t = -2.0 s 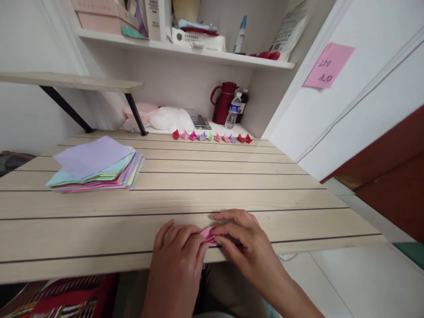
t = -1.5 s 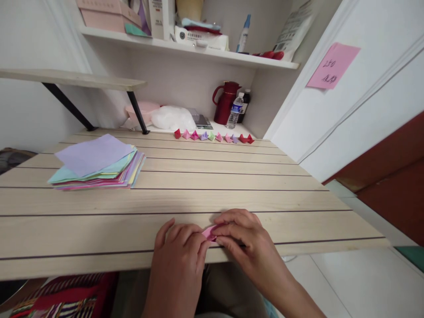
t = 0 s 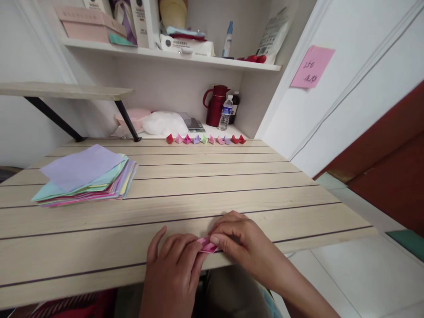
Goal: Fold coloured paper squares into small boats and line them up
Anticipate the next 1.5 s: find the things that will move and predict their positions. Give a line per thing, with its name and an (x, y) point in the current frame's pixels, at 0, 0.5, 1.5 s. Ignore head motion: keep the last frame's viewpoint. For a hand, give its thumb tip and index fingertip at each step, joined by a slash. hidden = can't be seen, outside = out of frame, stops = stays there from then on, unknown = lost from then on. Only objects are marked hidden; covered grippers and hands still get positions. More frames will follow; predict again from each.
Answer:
pink paper boat: (207, 245) (204, 244) (206, 236)
left hand: (202, 255)/(207, 248) (199, 254)/(205, 247) (193, 255)/(200, 247)
right hand: (209, 234)/(212, 252) (208, 244)/(207, 248) (216, 249)/(208, 227)

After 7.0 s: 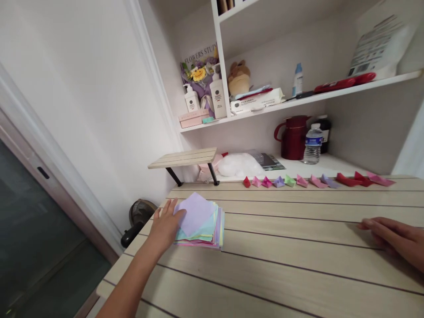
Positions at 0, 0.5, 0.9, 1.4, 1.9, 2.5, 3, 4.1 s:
left hand: (170, 225)/(185, 214) (186, 216)/(189, 221) (193, 214)/(195, 217) (203, 237)/(203, 221) (198, 236)/(201, 225) (200, 237)/(202, 225) (200, 234)/(202, 225) (207, 243)/(203, 226)
right hand: (372, 227)/(364, 227) (374, 230)/(363, 228) (365, 226)/(359, 229) (294, 215)/(294, 221) (223, 196)/(222, 200) (221, 206)/(221, 211) (224, 207)/(223, 211) (217, 236)/(212, 231)

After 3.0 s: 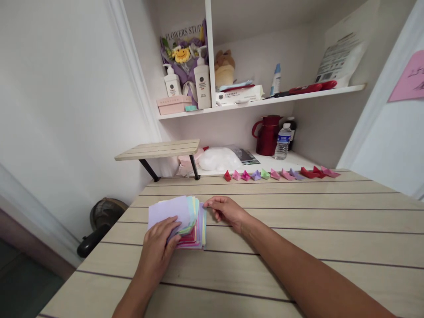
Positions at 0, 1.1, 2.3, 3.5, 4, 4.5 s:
lavender paper square: (169, 214) (170, 215) (173, 213) (174, 171) (175, 214) (176, 216)
stack of coloured paper squares: (179, 223) (179, 225) (181, 224) (177, 204) (180, 223) (180, 225)
left hand: (179, 236)/(181, 224) (186, 245)/(182, 226) (180, 229)/(183, 222) (122, 230)/(113, 215) (116, 225)/(132, 212) (142, 220)/(153, 218)
right hand: (206, 203)/(205, 207) (199, 236)/(193, 231) (203, 233)/(200, 233) (187, 182)/(185, 179) (183, 200)/(183, 201) (192, 197)/(193, 197)

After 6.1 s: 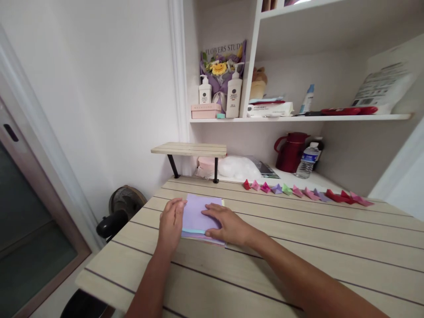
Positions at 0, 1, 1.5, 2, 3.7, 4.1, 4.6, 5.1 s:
lavender paper square: (200, 214) (227, 184) (335, 251) outside (354, 308) (347, 286) (368, 317) outside
left hand: (181, 203)/(187, 203) (172, 206)/(174, 205) unknown
right hand: (207, 236)/(201, 213) (247, 181)/(243, 188) (385, 272)/(363, 268) outside outside outside/(415, 300) outside outside

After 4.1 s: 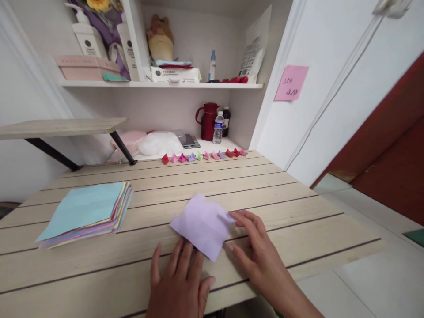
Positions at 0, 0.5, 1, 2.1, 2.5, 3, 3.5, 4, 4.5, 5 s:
lavender paper square: (203, 224) (208, 240) (217, 270) (207, 250) (205, 251) (215, 287) (201, 268) (201, 270) (203, 271) (205, 276)
left hand: (201, 272)/(204, 252) (213, 284)/(207, 249) (189, 296)/(183, 254) (205, 286)/(202, 254) (220, 295)/(204, 256) (206, 309)/(204, 283) (202, 305)/(205, 281) (203, 304)/(204, 290) (205, 303)/(203, 276) (200, 310)/(205, 287)
right hand: (234, 243)/(230, 216) (224, 311)/(216, 259) (249, 280)/(236, 266) (226, 261)/(218, 233) outside/(214, 255) (242, 311)/(230, 296) (219, 252)/(225, 255) (218, 251)/(224, 253) (223, 273)/(213, 249) (226, 264)/(224, 269)

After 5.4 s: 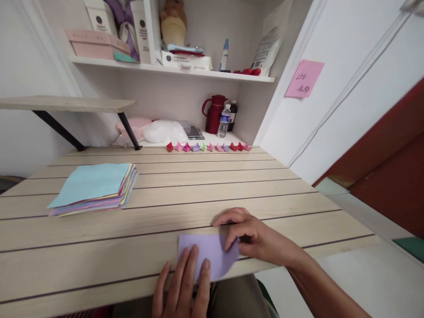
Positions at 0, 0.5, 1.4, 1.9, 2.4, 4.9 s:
lavender paper square: (207, 255) (204, 254) (204, 253) (205, 252) (206, 253) (218, 256)
left hand: (199, 284)/(208, 264) (208, 286)/(209, 262) (210, 284)/(214, 257) (207, 285)/(212, 262) (211, 289)/(211, 262) unknown
right hand: (230, 249)/(227, 254) (221, 246)/(230, 245) (215, 246)/(232, 239) (232, 218)/(229, 215) (226, 315)/(217, 257) (194, 248)/(203, 236)

